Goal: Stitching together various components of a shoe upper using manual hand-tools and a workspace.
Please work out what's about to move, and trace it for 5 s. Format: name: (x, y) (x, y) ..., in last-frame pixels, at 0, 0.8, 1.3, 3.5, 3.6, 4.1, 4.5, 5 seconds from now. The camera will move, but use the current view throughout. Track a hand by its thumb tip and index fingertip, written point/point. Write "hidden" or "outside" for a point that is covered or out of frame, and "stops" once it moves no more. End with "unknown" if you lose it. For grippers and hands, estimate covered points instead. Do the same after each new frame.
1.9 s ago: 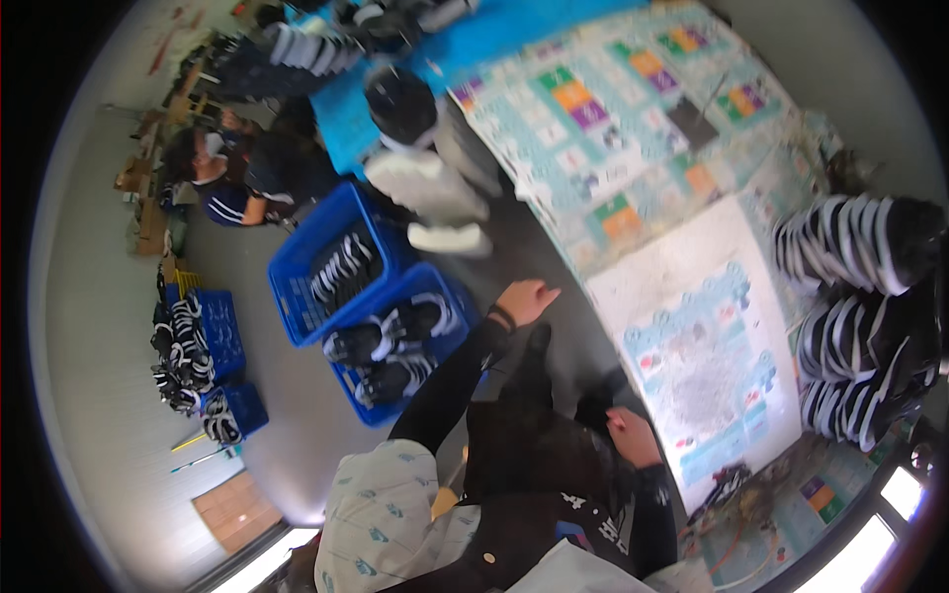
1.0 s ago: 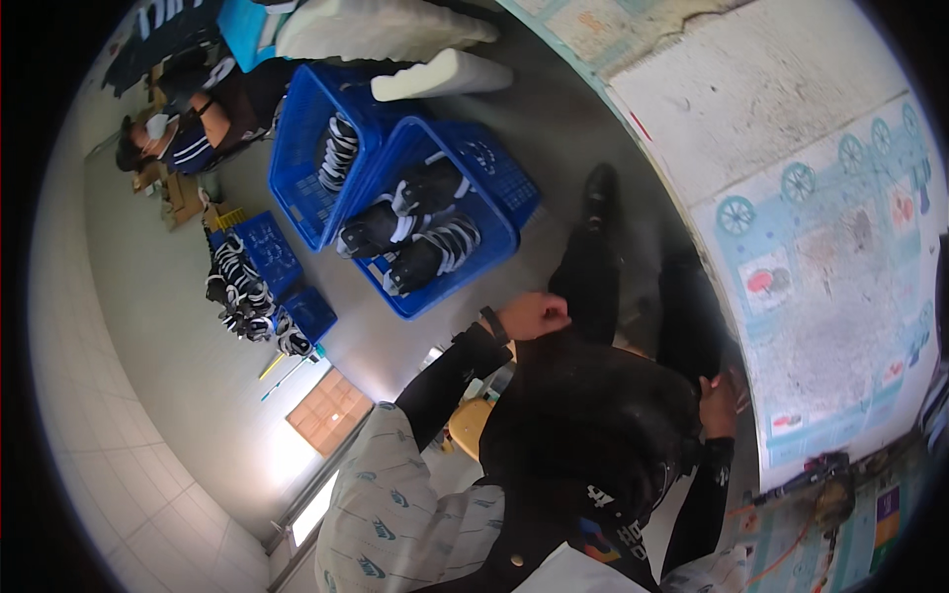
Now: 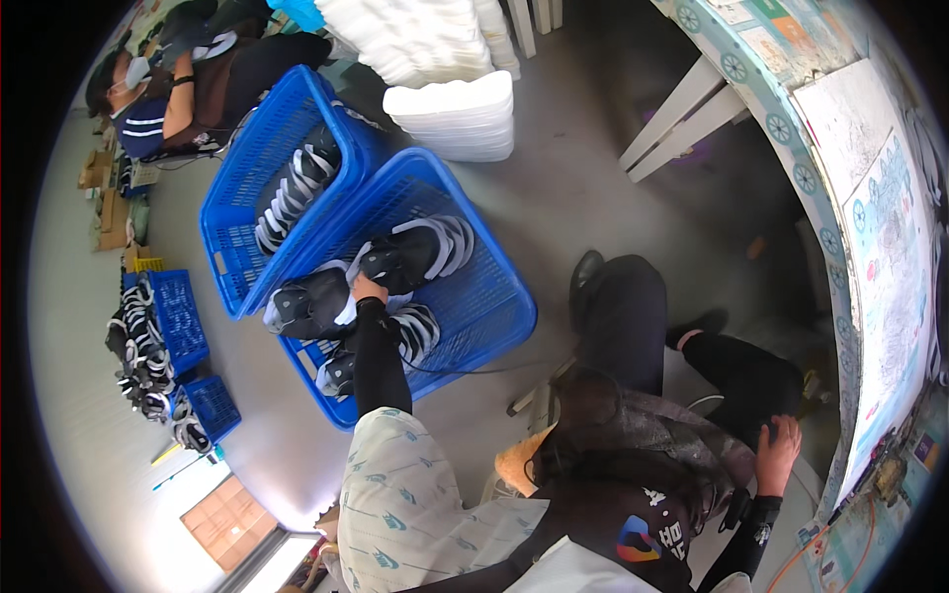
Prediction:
black and white shoe upper: (397, 259) (480, 235) (776, 353) (730, 392) (724, 410) (676, 417) (671, 410) (669, 413)
left hand: (380, 284)/(363, 270) (390, 263)/(398, 267) (717, 356)/(736, 342) (677, 278)/(684, 209) (750, 357)/(785, 298) (723, 358)/(712, 337) (716, 347)/(698, 334) (713, 347)/(699, 336)
right hand: (769, 426)/(780, 416) (732, 403)/(739, 381) (816, 412)/(827, 379) (792, 368)/(795, 352) (781, 362)/(780, 344) (736, 364)/(732, 350) (736, 355)/(730, 339) (737, 360)/(736, 348)

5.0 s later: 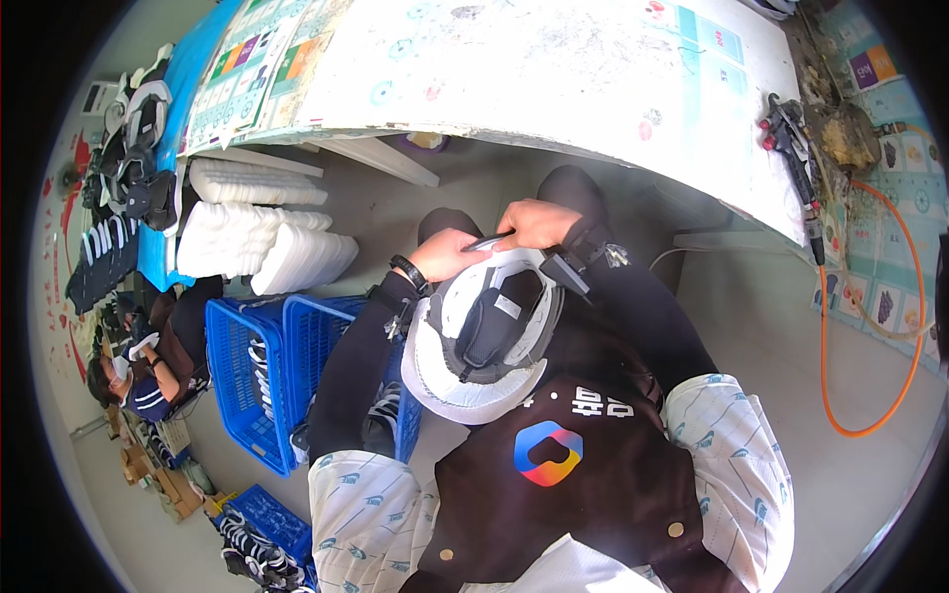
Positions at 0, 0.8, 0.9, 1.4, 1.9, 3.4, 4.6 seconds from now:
black and white shoe upper: (480, 329) (477, 334) (477, 332) (497, 302) (502, 290) (520, 294) (528, 301)
left hand: (487, 254)/(480, 256) (485, 254)/(478, 253) (481, 251)/(475, 247) (463, 224)/(450, 223) (455, 215)/(441, 218) (458, 220)/(454, 216) (460, 257)/(460, 252)
right hand: (497, 246)/(506, 236) (493, 247)/(499, 239) (492, 243)/(498, 234) (509, 220)/(521, 219) (515, 211)/(520, 215) (529, 207)/(533, 203) (548, 224)/(550, 232)

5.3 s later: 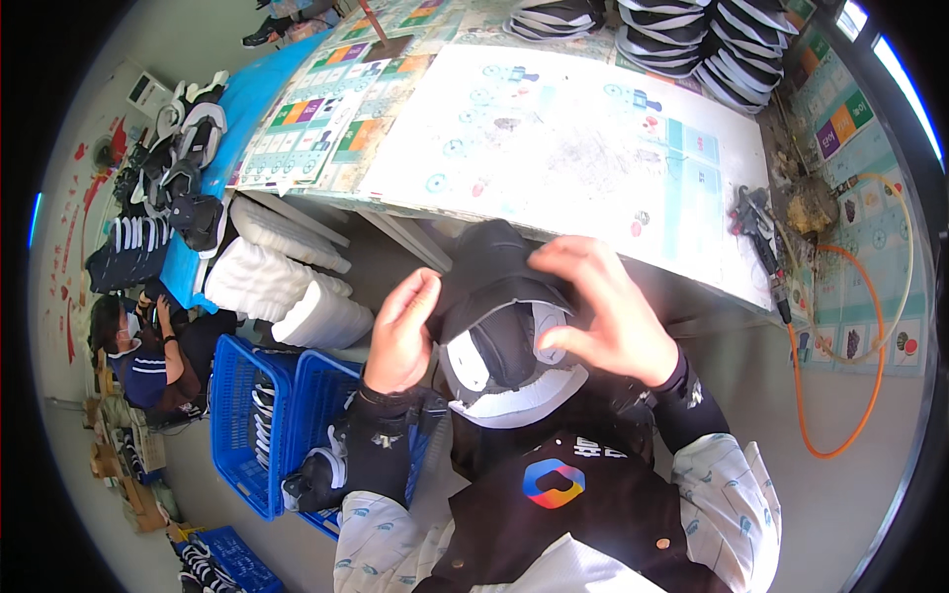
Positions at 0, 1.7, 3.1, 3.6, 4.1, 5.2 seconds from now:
black and white shoe upper: (504, 323) (429, 158) (464, 128) (473, 122) (475, 108) (479, 124)
glue spray gun with hoses: (756, 230) (756, 230) (743, 211) (744, 190) (580, 152) (736, 180)
nested stack of black shoe uppers: (129, 252) (129, 252) (129, 252) (129, 252) (129, 252) (179, 355)
left hand: (431, 280)/(444, 276) (365, 252)/(372, 210) (412, 103)/(405, 103) (461, 101)/(452, 73) (444, 84)/(439, 72) (270, 348)/(254, 369)
right hand: (548, 317)/(551, 253) (510, 244)/(498, 234) (737, 228)/(748, 206) (746, 213)/(750, 186) (590, 178)/(579, 166) (729, 187)/(755, 170)

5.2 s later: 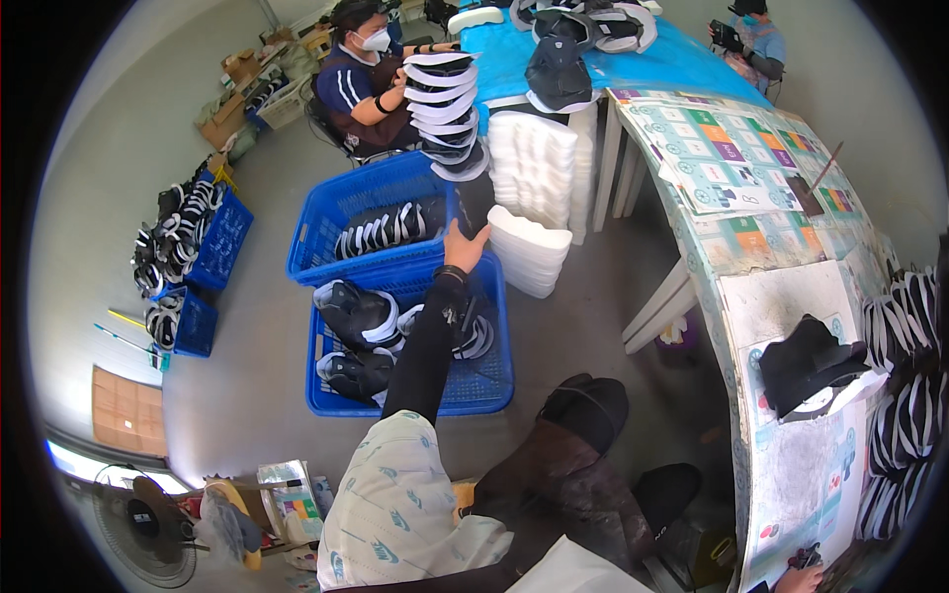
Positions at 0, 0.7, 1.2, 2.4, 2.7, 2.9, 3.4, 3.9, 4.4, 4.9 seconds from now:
nested stack of black shoe uppers: (451, 136) (470, 12) stops
left hand: (490, 225)/(453, 212) (482, 258)/(475, 274) (454, 246)/(451, 260) (612, 400)/(610, 391) (633, 398)/(625, 393) (624, 412)/(609, 407) (616, 439)/(618, 415) (609, 428)/(611, 408) (630, 427)/(630, 407) (630, 427)/(631, 403)
right hand: (801, 558)/(818, 568) (664, 365)/(665, 343) (645, 276)/(635, 261) (677, 502)/(681, 503) (673, 496)/(677, 502) (676, 490)/(680, 491) (650, 501)/(658, 508) (657, 496)/(663, 498) (673, 494)/(685, 488) (651, 481)/(696, 463)

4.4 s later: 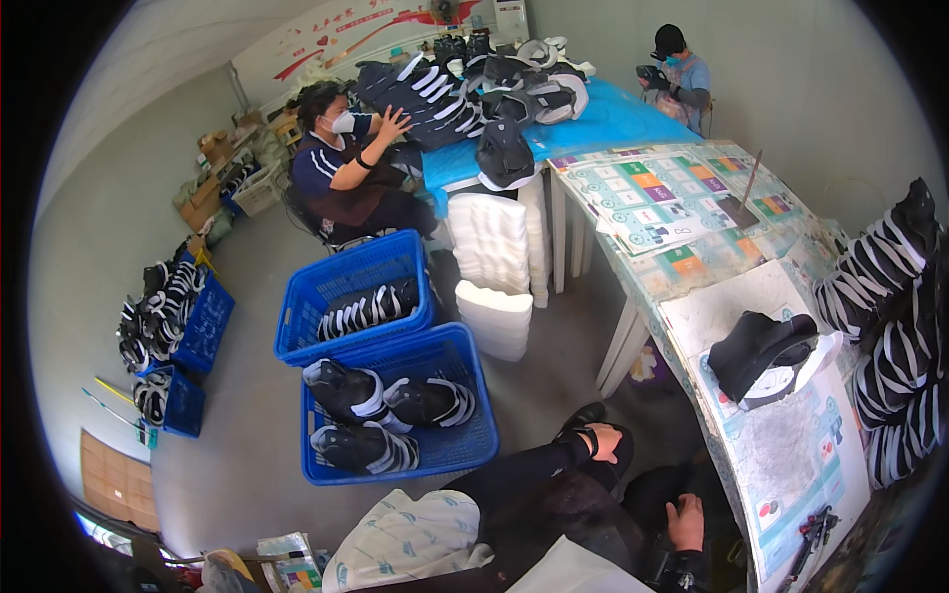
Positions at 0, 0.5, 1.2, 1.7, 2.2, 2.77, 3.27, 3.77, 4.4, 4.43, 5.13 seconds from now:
nested stack of black shoe uppers: (423, 101) (423, 101) (423, 101) (423, 101) (423, 101) (423, 101) (423, 101) (397, 107) (428, 119) (429, 119) (452, 114)
left hand: (612, 456)/(609, 439) (613, 457)/(611, 436) (610, 457)/(605, 437) (608, 446)/(599, 432) (552, 294)/(545, 294) (404, 235)/(400, 246) (378, 173)/(371, 186) (390, 107)/(372, 121) (417, 123)/(400, 127) (418, 122)/(401, 124) (424, 104)/(399, 99)
right hand: (668, 508)/(678, 499) (644, 501)/(685, 476) (643, 497)/(687, 472) (645, 495)/(686, 473) (595, 406)/(604, 390) (444, 161)/(452, 150) (410, 63)/(426, 49) (394, 86)/(399, 59) (427, 84)/(426, 79) (430, 85)/(430, 80) (464, 94)/(464, 91)

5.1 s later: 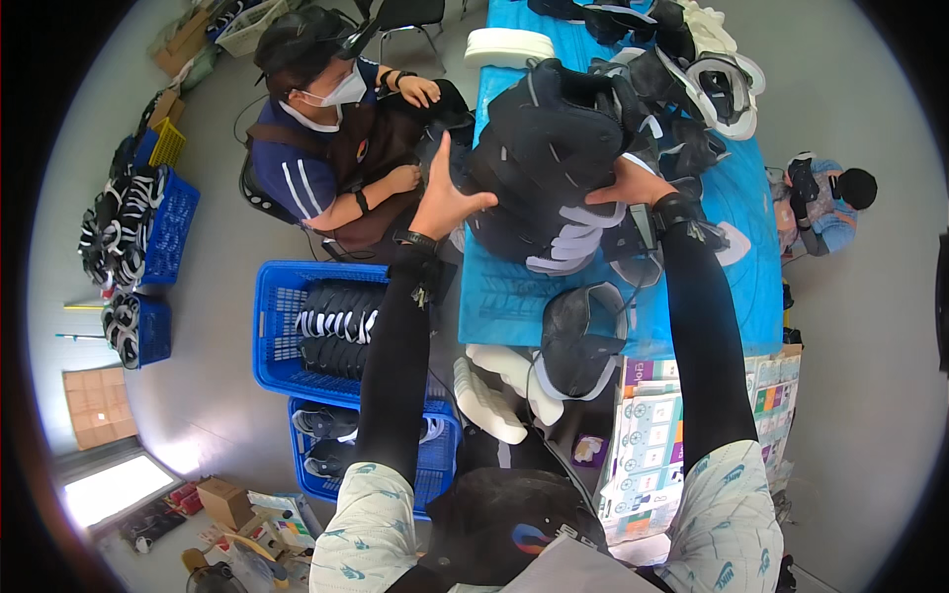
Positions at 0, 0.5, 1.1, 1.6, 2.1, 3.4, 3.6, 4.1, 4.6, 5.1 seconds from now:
nested stack of black shoe uppers: (546, 166) (556, 175) (538, 177) (535, 194) stops
left hand: (504, 198)/(455, 129) (559, 192)/(515, 95) (492, 196)/(441, 123) (427, 336)/(393, 289) (433, 419)/(410, 394) (378, 535)/(380, 522) (376, 535)/(379, 524) (379, 535)/(380, 522) (379, 546)/(380, 535) (396, 583)/(393, 562)
right hand: (587, 198)/(588, 152) (602, 218)/(600, 174) (568, 163)/(596, 81) (798, 480)/(826, 428) (727, 545)/(723, 540) (535, 561)/(528, 556) (525, 562)/(519, 558) (496, 563)/(493, 559) outside/(448, 579) outside

